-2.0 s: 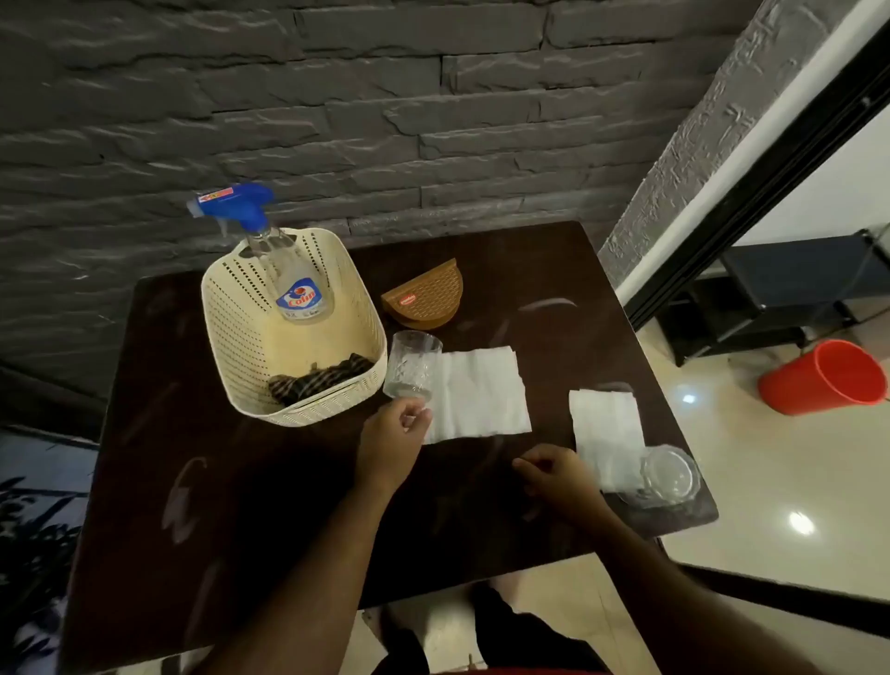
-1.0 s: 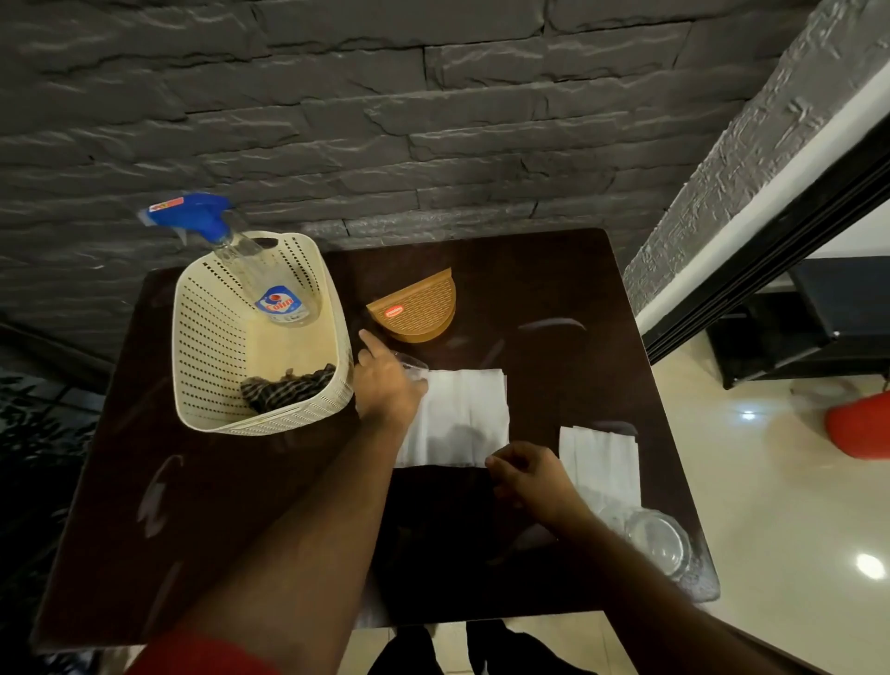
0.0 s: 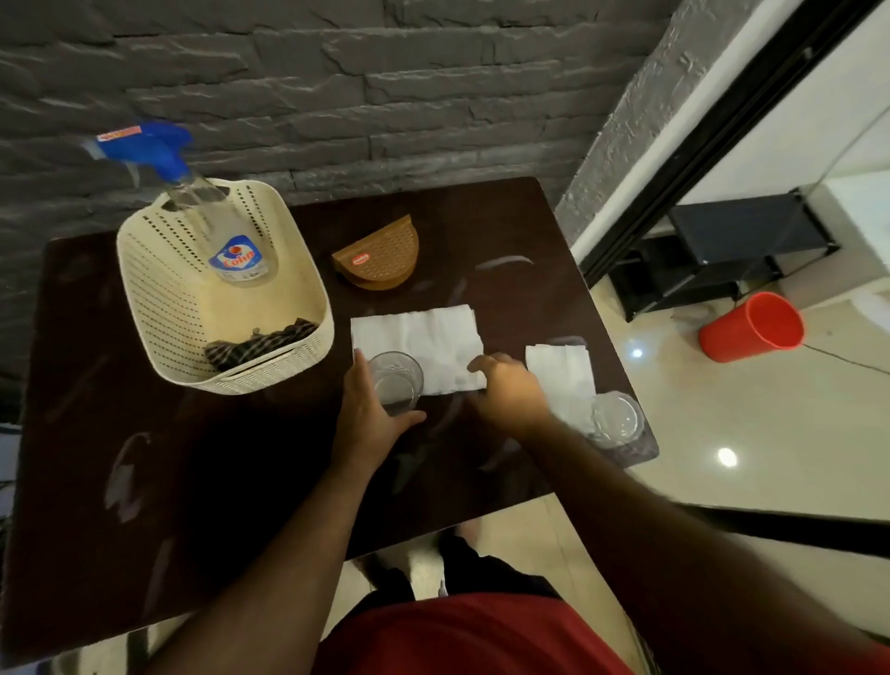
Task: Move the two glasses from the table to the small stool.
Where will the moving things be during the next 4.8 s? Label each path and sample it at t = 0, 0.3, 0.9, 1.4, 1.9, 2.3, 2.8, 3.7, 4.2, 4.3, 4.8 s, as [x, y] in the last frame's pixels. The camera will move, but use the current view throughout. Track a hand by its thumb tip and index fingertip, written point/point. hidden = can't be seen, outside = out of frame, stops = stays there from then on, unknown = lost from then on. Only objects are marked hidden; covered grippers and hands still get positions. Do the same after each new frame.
clear drinking glass: [394, 381] [395, 381] [394, 380] [393, 383] [392, 383] [392, 383] [351, 445] outside outside outside outside
clear drinking glass: [612, 419] [612, 419] [591, 395] [501, 385] [498, 393] [494, 390] [461, 400] outside outside outside outside
left hand: [427, 420]/[354, 351] [425, 415]/[360, 344] [431, 410]/[357, 345] [416, 418]/[352, 348] [416, 419]/[360, 361] [416, 417]/[371, 371] [393, 472]/[320, 438] outside outside outside outside
right hand: [470, 392]/[470, 369] [558, 420]/[588, 383] [557, 383]/[570, 369] [482, 406]/[515, 372] [479, 432]/[519, 377] [471, 420]/[507, 370] [447, 444]/[472, 369] outside outside outside outside

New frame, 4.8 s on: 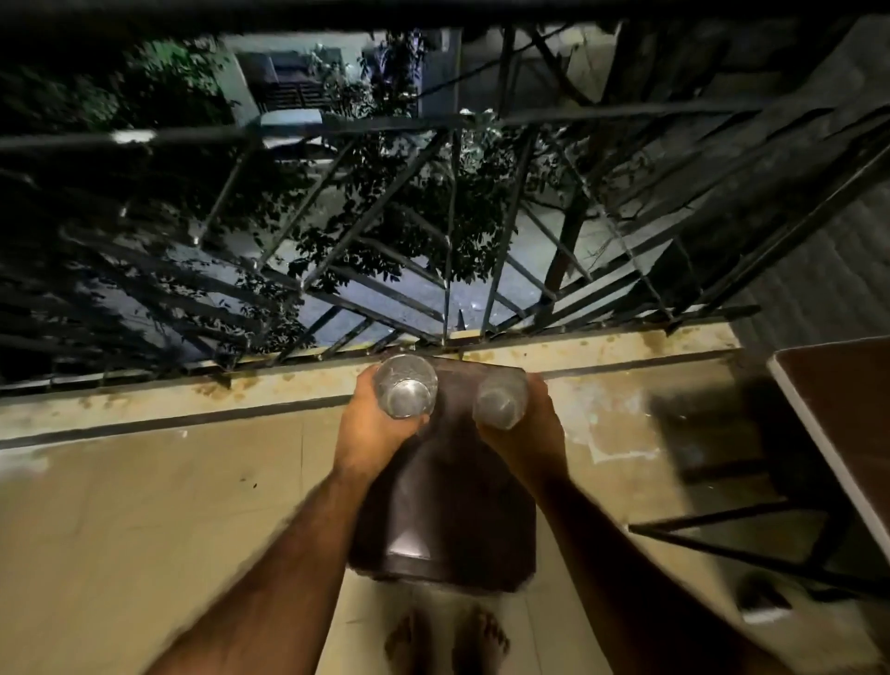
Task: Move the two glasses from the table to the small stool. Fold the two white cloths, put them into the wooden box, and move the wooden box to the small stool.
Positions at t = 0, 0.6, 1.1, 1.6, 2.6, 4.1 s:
left hand: [430, 419]/[388, 369] [434, 428]/[399, 375] [537, 428]/[528, 404] outside outside outside
right hand: [469, 417]/[501, 393] [464, 425]/[503, 377] [623, 434]/[637, 422] outside outside outside

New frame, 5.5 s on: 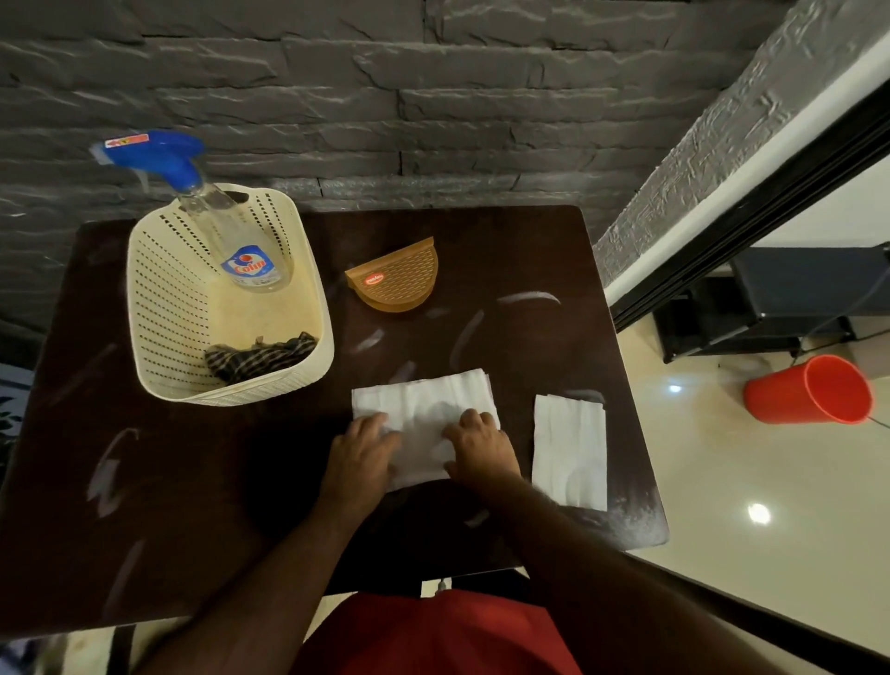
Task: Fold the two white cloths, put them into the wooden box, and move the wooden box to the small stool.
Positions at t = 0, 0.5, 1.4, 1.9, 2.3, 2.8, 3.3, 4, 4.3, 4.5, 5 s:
large white cloth: [424, 425] [414, 427] [392, 416] [392, 416] [392, 416] [392, 416] [399, 434] [401, 434] [401, 433] [402, 431] [444, 388]
narrow folded white cloth: [570, 451] [566, 450] [503, 401] [470, 449] [458, 430] [459, 425] [455, 407] [462, 401] [459, 401] [459, 399] [476, 393]
left hand: [389, 481]/[395, 453] [487, 443]/[485, 424] [506, 376]/[512, 388] [461, 431]/[456, 436] [427, 433]/[422, 430] [424, 432]/[411, 422] [364, 438]/[346, 435] [375, 443]/[362, 444] [377, 443]/[365, 439] [382, 441]/[370, 438] [469, 412]/[457, 401]
right hand: [449, 458]/[448, 431] [602, 435]/[613, 427] [514, 394]/[515, 389] [492, 444]/[492, 443] [477, 416]/[480, 418] [483, 422]/[489, 402] [427, 424]/[442, 408] [430, 429]/[434, 418] [433, 441]/[430, 422] [437, 428]/[428, 421] [481, 425]/[472, 422]

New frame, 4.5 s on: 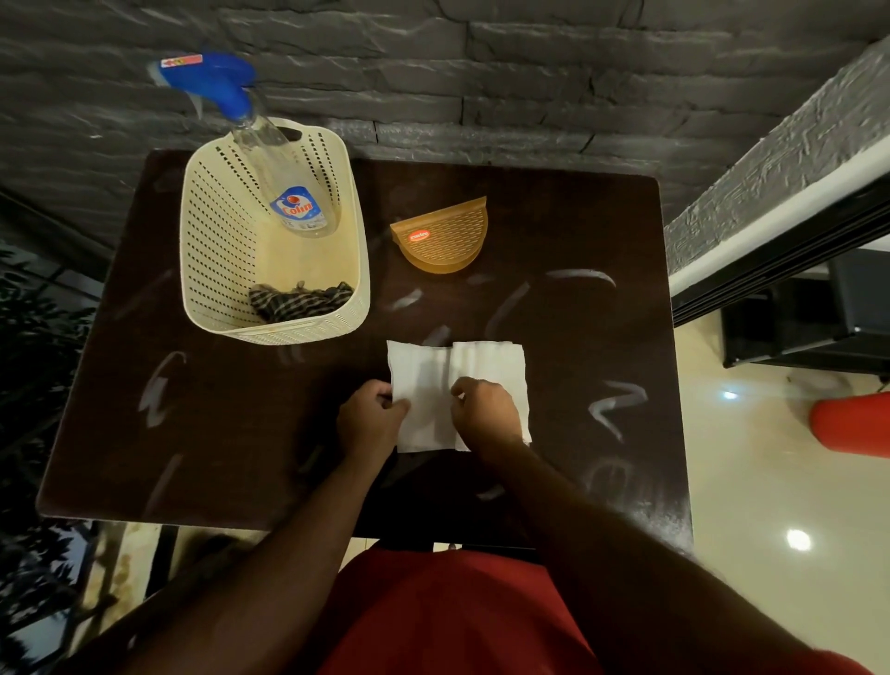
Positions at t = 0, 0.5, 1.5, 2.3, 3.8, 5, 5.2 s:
large white cloth: [428, 395] [477, 359] [487, 396] [491, 401] [491, 401] [498, 400] [519, 374]
narrow folded white cloth: [491, 372] [511, 369] hidden hidden hidden hidden hidden
brown wooden napkin box: [442, 237] [442, 237] [442, 237] [442, 237] [485, 268] [503, 290] [503, 290]
left hand: [407, 402]/[395, 396] [498, 387]/[488, 374] [484, 422]/[480, 352] [459, 313]/[460, 278] [463, 284]/[461, 245] [507, 372]/[491, 352] [518, 356]/[515, 339]
right hand: [463, 398]/[455, 389] [509, 402]/[500, 398] [481, 427]/[499, 355] [478, 331]/[484, 306] [509, 283]/[509, 259] [512, 382]/[526, 370] [511, 395]/[507, 372]

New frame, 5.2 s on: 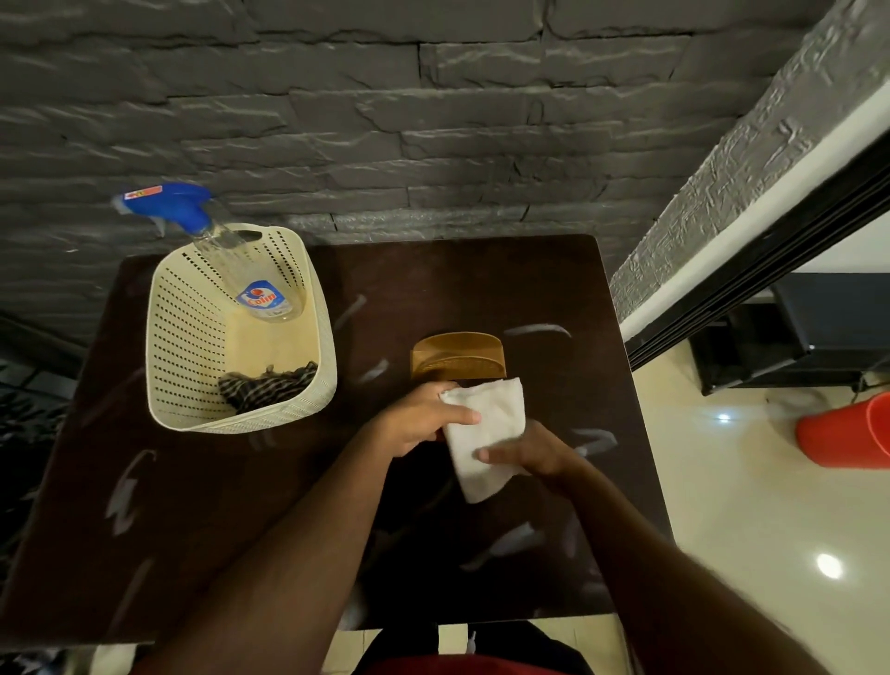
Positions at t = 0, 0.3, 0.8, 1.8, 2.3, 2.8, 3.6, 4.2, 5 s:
large white cloth: [485, 436] [469, 419] [450, 332] [459, 342] [459, 348] [461, 346] [460, 346] [457, 364] [257, 583]
brown wooden napkin box: [458, 356] [458, 356] [458, 356] [457, 362] [459, 362] [462, 361] [460, 361] [460, 381] [258, 629]
left hand: [480, 418]/[478, 401] [448, 424]/[446, 394] [428, 335]/[419, 318] [429, 354]/[424, 317] [426, 341]/[433, 335] [438, 352]/[441, 329] [442, 369]/[440, 326] [434, 383]/[428, 350] [241, 635]/[212, 591]
right hand: [477, 459]/[475, 434] [489, 426]/[489, 410] [490, 321]/[478, 321] [496, 348]/[491, 317] [490, 335]/[485, 337] [485, 352]/[485, 340] [479, 370]/[470, 326] [494, 368]/[483, 346] [302, 574]/[273, 537]

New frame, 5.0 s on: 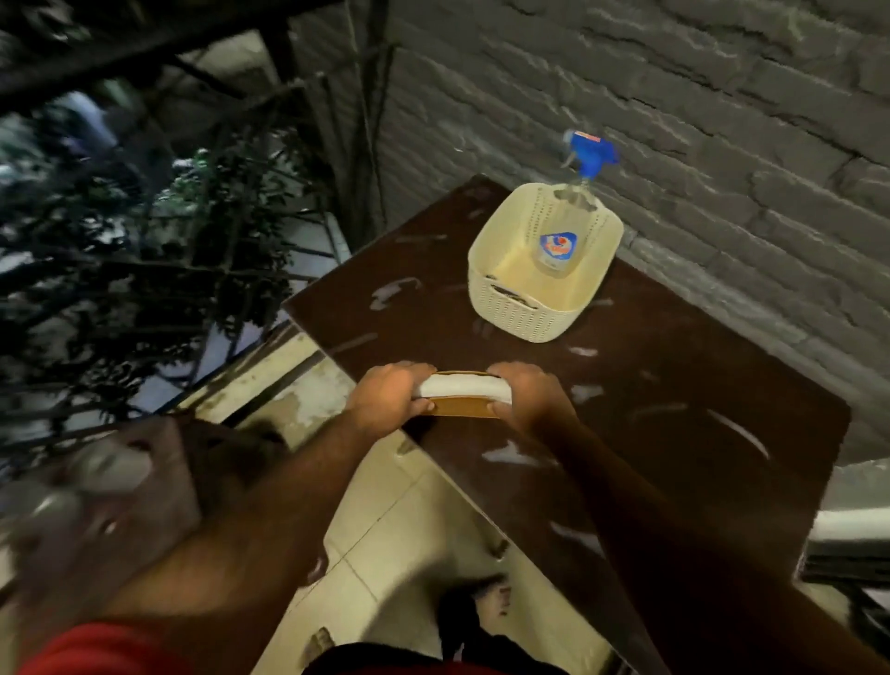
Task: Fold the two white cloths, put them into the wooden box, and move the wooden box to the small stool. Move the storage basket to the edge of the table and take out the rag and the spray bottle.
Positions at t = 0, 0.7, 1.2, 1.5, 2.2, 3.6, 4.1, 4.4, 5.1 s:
large white cloth: [463, 387] [36, 591] [67, 553] [81, 542] outside hidden hidden hidden hidden
brown wooden napkin box: [462, 404] [41, 609] [73, 566] [89, 553] hidden hidden hidden hidden hidden
cream plastic storage basket: [542, 263] [542, 263] [542, 263] [542, 263] [542, 263] [542, 263] [549, 278] [546, 278] [540, 281]
left hand: [432, 405]/[434, 369] outside [37, 584]/[29, 553] [56, 571]/[45, 543] outside [514, 295]/[517, 287] [499, 248]/[481, 225] [490, 247]/[499, 230] [487, 232]/[495, 223]
right hand: [490, 407]/[488, 373] [47, 591]/[83, 559] [90, 548]/[109, 520] [104, 533]/[116, 509] [8, 535]/[29, 505] [558, 340]/[563, 342] [562, 292]/[596, 291] [561, 299]/[587, 294] [564, 297]/[580, 290]

